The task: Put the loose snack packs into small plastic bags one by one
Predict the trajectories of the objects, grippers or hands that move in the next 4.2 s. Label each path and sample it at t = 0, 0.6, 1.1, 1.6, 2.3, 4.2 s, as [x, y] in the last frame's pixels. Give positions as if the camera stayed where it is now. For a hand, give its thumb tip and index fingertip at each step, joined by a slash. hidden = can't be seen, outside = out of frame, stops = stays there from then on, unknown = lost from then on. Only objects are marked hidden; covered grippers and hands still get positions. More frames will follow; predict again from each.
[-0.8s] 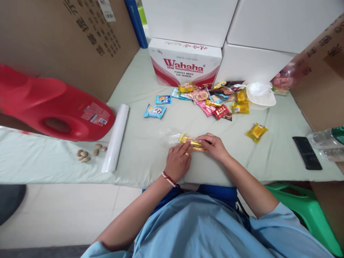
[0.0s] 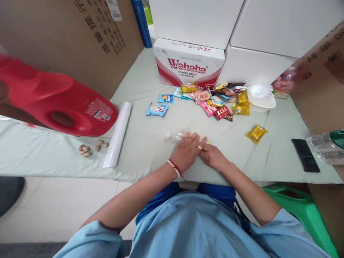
yellow snack packs in clear plastic: [195, 143] [190, 141] [189, 142] [188, 148] [200, 146] [285, 105]
left hand: [197, 149]/[206, 143] [183, 152]/[185, 137] [187, 146]/[191, 141] [188, 145]/[184, 142] [192, 142]/[194, 140] unknown
right hand: [195, 153]/[192, 153] [196, 151]/[194, 137] [193, 150]/[192, 137] [205, 148]/[201, 139] [206, 140]/[209, 137] [286, 106]/[286, 106]

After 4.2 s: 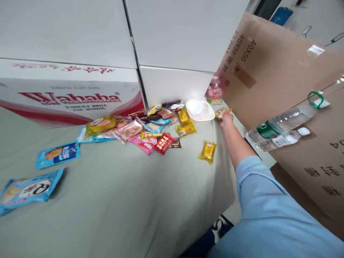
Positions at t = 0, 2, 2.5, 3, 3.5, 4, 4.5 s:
yellow snack packs in clear plastic: [223, 113] [211, 101] [210, 103] [207, 107] [203, 112] stops
clear plastic sheet: hidden hidden hidden [204, 96] [96, 211] [94, 209] [87, 211]
crumpled bunch of clear plastic: [199, 109] [199, 109] [198, 107] [199, 100] [94, 229] [136, 186] [190, 111]
right hand: [224, 112]/[224, 111] [212, 109]/[212, 102] [202, 111]/[199, 109] [199, 100]/[201, 104] [119, 205]/[129, 201] [162, 167]/[166, 168] [199, 108]/[199, 110]

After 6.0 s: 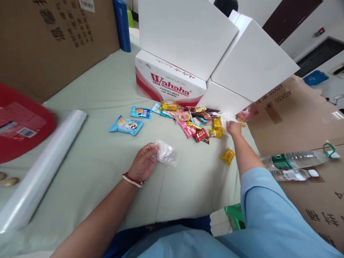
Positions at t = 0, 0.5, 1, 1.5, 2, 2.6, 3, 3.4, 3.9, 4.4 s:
clear plastic sheet: [167, 153] [173, 153] [175, 147] [165, 153] [167, 150] [176, 152] [173, 153] [172, 155] [181, 158] [174, 168]
crumpled bunch of clear plastic: [227, 119] [233, 123] stops
left hand: [160, 146]/[157, 149] [164, 147]/[161, 150] [174, 157]/[172, 153] [174, 157]/[166, 161] [174, 159]/[169, 159] [170, 154]/[165, 156] [172, 162]/[168, 162] [176, 168]/[174, 156] [158, 163]/[146, 167] [157, 170]/[150, 170]
right hand: [227, 119]/[228, 124] [209, 131]/[205, 128] [185, 149]/[185, 151] [181, 157]/[180, 159] [178, 160]/[179, 161] [191, 150]/[190, 152] [187, 153]/[186, 150] [180, 154]/[180, 157] [206, 161]/[206, 163] [187, 154]/[186, 154]

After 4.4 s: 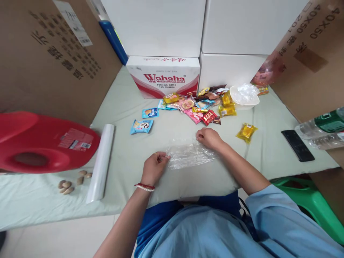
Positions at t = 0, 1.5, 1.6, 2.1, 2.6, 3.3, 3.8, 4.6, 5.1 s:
clear plastic sheet: [189, 153] [192, 165] [188, 165] [190, 167] stops
pink snack pack: [186, 104] [186, 104] [186, 104] [186, 104] [183, 105] [176, 103] [179, 119] [184, 151] [186, 154]
left hand: [170, 156]/[167, 157] [174, 132]/[171, 131] [171, 131]/[167, 125] [170, 153]/[170, 141] [174, 155]/[171, 141] stops
right hand: [198, 139]/[197, 139] [213, 194]/[209, 192] [214, 183]/[209, 182] [196, 147]/[194, 138] [183, 104]/[181, 99] [179, 104]/[175, 101] unknown

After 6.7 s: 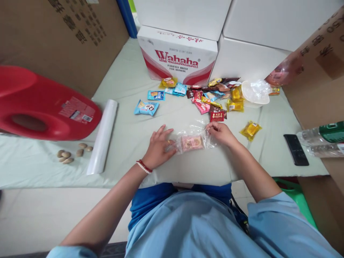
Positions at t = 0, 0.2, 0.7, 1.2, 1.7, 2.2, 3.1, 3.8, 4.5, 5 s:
clear plastic sheet: [190, 140] [191, 139] [198, 137] [194, 137] [195, 142] [192, 142] [195, 141] [194, 143] [193, 142] [189, 151]
pink snack pack: [192, 143] [192, 143] [188, 143] [187, 142] [189, 143] [191, 144] [193, 143] [194, 144] [192, 142] [197, 150]
left hand: [178, 149]/[175, 146] [170, 138]/[169, 140] [181, 132]/[176, 130] [170, 128]/[167, 131] [180, 151]/[180, 145] [181, 158]/[187, 159] [185, 155]/[191, 150] [185, 154]/[192, 150] [177, 149]/[181, 145] unknown
right hand: [208, 130]/[206, 130] [209, 131]/[207, 131] [187, 152]/[181, 143] [185, 151]/[181, 143] [185, 150]/[180, 142] [188, 152]/[183, 147] [203, 139]/[195, 138] [205, 143]/[196, 141] [203, 149]/[198, 140] [207, 144]/[206, 148]

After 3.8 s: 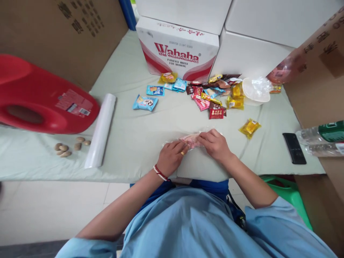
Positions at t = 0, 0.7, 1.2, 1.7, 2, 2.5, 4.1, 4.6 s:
clear plastic sheet: [192, 140] [191, 139] [186, 148] [186, 142] [186, 144] [190, 143] [277, 90] [275, 87]
pink snack pack: [192, 140] [191, 139] [195, 147] [186, 141] [186, 144] [190, 143] [277, 90] [275, 87]
left hand: [183, 151]/[190, 147] [175, 146]/[180, 141] unknown
right hand: [203, 140]/[194, 138] [201, 146]/[196, 137] [204, 140]/[204, 145] [193, 140]/[194, 145] [193, 141]/[196, 148] [201, 136]/[201, 139] [275, 87]/[278, 87] [281, 86]/[278, 85]

